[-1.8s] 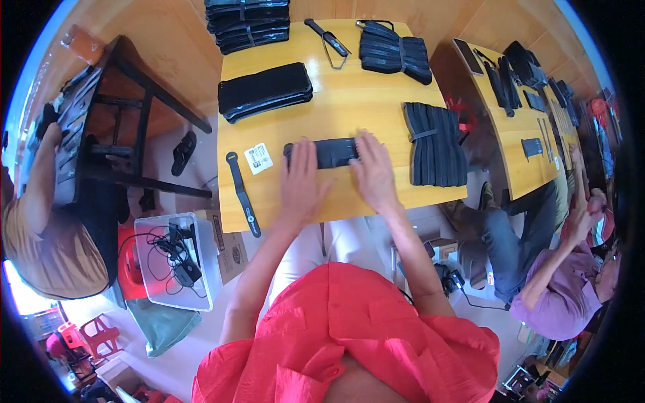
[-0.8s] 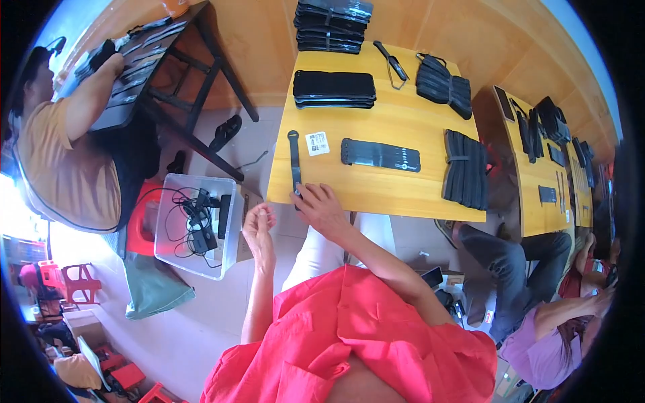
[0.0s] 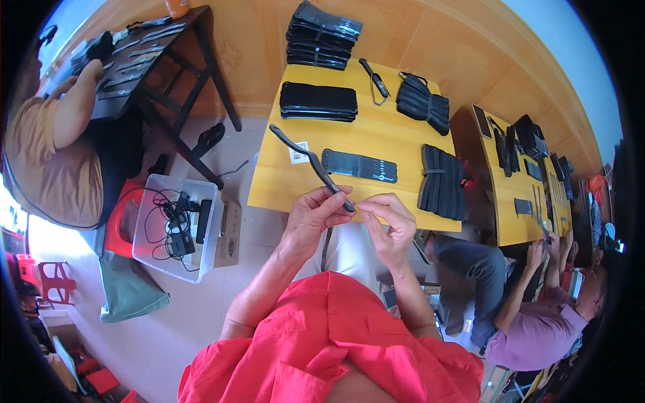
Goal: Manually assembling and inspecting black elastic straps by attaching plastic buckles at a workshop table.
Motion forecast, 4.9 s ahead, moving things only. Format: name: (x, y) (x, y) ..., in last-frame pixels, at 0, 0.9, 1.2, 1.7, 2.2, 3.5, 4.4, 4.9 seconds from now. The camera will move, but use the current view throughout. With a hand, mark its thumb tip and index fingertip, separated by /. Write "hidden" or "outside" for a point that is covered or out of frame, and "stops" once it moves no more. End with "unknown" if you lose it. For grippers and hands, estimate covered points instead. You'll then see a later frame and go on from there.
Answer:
black strap with white logo: hidden hidden hidden hidden hidden (399, 245) (413, 220) (407, 244)
black strap with white logo: (314, 163) (320, 160) (319, 155) (313, 173) (327, 194) (296, 276) (274, 179) (275, 174)
left hand: (337, 192)/(347, 188) (352, 199)/(354, 193) (349, 196)/(352, 191) (347, 209)/(321, 224) (332, 215)/(326, 234) (238, 288)/(222, 298) (270, 207)/(278, 221) (272, 219)/(264, 206)
right hand: (365, 212)/(363, 205) (369, 214)/(368, 207) (365, 211)/(362, 204) (350, 211)/(350, 212) (343, 213)/(338, 217) (446, 218)/(448, 230) (458, 221)/(457, 223) (423, 242)/(421, 236)

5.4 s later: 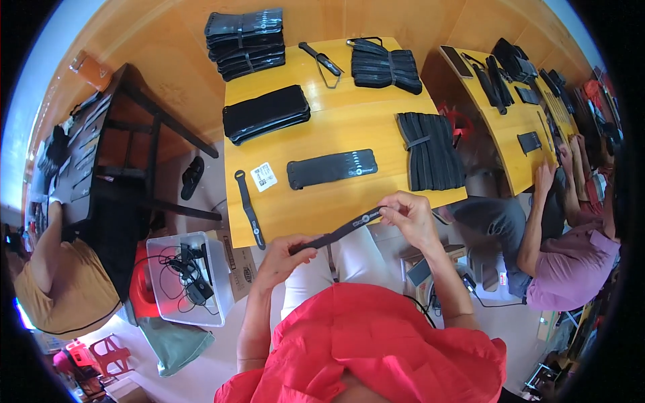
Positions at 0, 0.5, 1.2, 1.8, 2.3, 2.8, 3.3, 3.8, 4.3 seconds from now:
black strap with white logo: (341, 232) (337, 190) (335, 183) stops
left hand: (315, 252)/(317, 247) (295, 195)/(295, 192) (292, 191)/(290, 188) (293, 192)/(288, 188) (293, 191)/(289, 188) (293, 190)/(289, 188) (292, 187)/(288, 186) (315, 172)/(300, 154) (325, 180)/(301, 155)
right hand: (382, 212)/(379, 207) (379, 180)/(378, 178) (378, 175)/(380, 171) (378, 175)/(380, 172) (378, 174)/(381, 172) (379, 173)/(379, 172) (380, 170)/(379, 170) (354, 165)/(360, 148) (340, 170)/(352, 145)

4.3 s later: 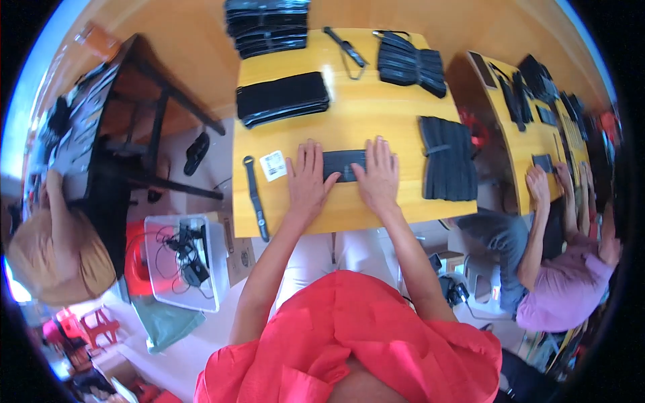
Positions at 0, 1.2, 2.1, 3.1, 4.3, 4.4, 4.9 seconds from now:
black strap with white logo: (255, 198) (280, 212) (267, 216) (278, 207) (271, 199) (272, 199) (262, 223)
left hand: (337, 175)/(315, 146) (285, 238)/(283, 227) (292, 260)/(286, 252) (292, 261)/(288, 252) (279, 260)/(278, 253) (279, 260)/(278, 254) (282, 255)/(278, 255)
right hand: (354, 166)/(370, 142) (298, 240)/(291, 231) (303, 258)/(296, 250) (303, 259)/(298, 257) (289, 260)/(285, 262) (289, 260)/(284, 262) (292, 259)/(289, 256)

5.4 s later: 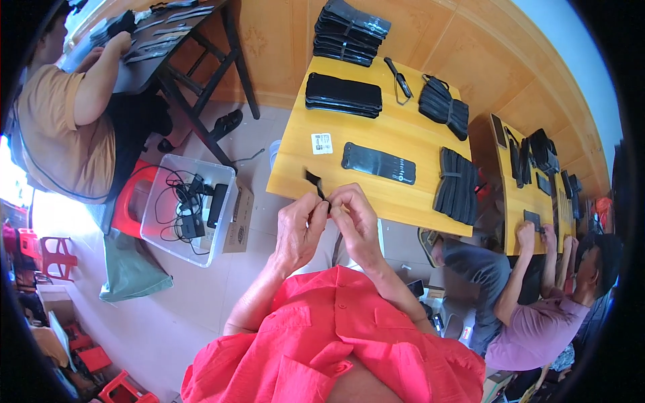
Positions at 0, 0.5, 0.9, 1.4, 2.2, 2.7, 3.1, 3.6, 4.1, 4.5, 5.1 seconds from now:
black strap with white logo: hidden hidden (418, 224) (395, 250) (407, 226) (376, 236) (380, 230) (384, 201) (378, 184) stops
black strap with white logo: (319, 186) (338, 218) (192, 204) (292, 127) (310, 165) stops
left hand: (327, 207)/(321, 214) (322, 209)/(321, 226) (161, 196)/(163, 207) (243, 156)/(253, 163) (284, 184)/(282, 186) (356, 200)/(356, 198) (363, 233)/(373, 241) (345, 193)/(345, 192) (340, 173)/(341, 171) (340, 173)/(339, 169) (339, 170)/(336, 167)
right hand: (335, 206)/(334, 208) (355, 206)/(348, 220) (450, 204)/(445, 215) (431, 216)/(428, 232) (428, 221)/(423, 226) (416, 242)/(412, 240) (426, 237)/(424, 230) (424, 207)/(424, 203) (414, 193)/(415, 192) stops

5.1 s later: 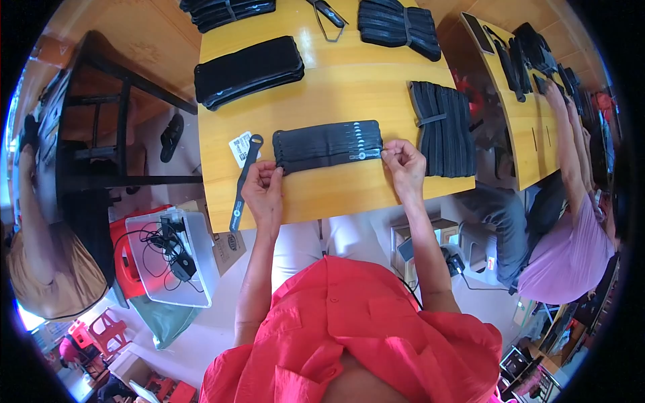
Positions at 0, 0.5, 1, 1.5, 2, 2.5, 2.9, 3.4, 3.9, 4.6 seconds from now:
black strap with white logo: (244, 178) (244, 178) (244, 178) (244, 178) (244, 178) (244, 178) (244, 178) (244, 178) (244, 178) (227, 180)
left hand: (279, 169)/(274, 166) (279, 168)/(274, 164) (279, 166)/(274, 163) (278, 167)/(274, 164) (279, 165)/(273, 164) (279, 163)/(272, 161) (265, 163)/(257, 157) (326, 156)/(304, 122) (319, 158)/(293, 123) (241, 179)/(231, 180)
right hand: (383, 151)/(385, 146) (384, 150)/(386, 147) (385, 149)/(387, 147) (385, 149)/(388, 147) (386, 148)/(386, 145) (385, 147)/(385, 144) (388, 144)/(387, 140) (314, 135)/(328, 108) (354, 134)/(371, 109) (357, 156)/(359, 139)

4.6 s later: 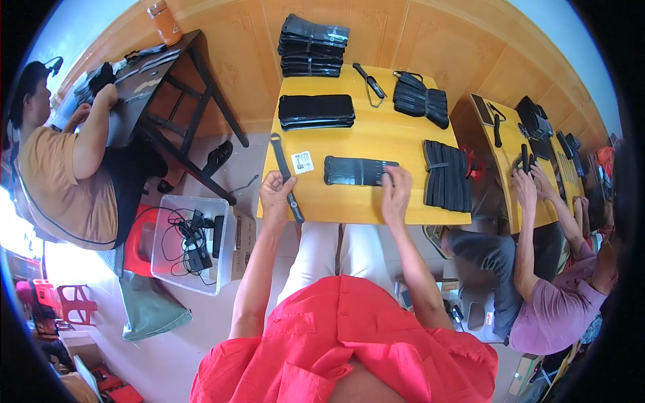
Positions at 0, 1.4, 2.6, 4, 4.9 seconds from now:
black strap with white logo: (286, 177) (361, 191) stops
left hand: (297, 180)/(289, 178) (320, 185)/(321, 184) stops
right hand: (384, 179)/(386, 169) (398, 196)/(398, 197) (401, 190)/(402, 187) stops

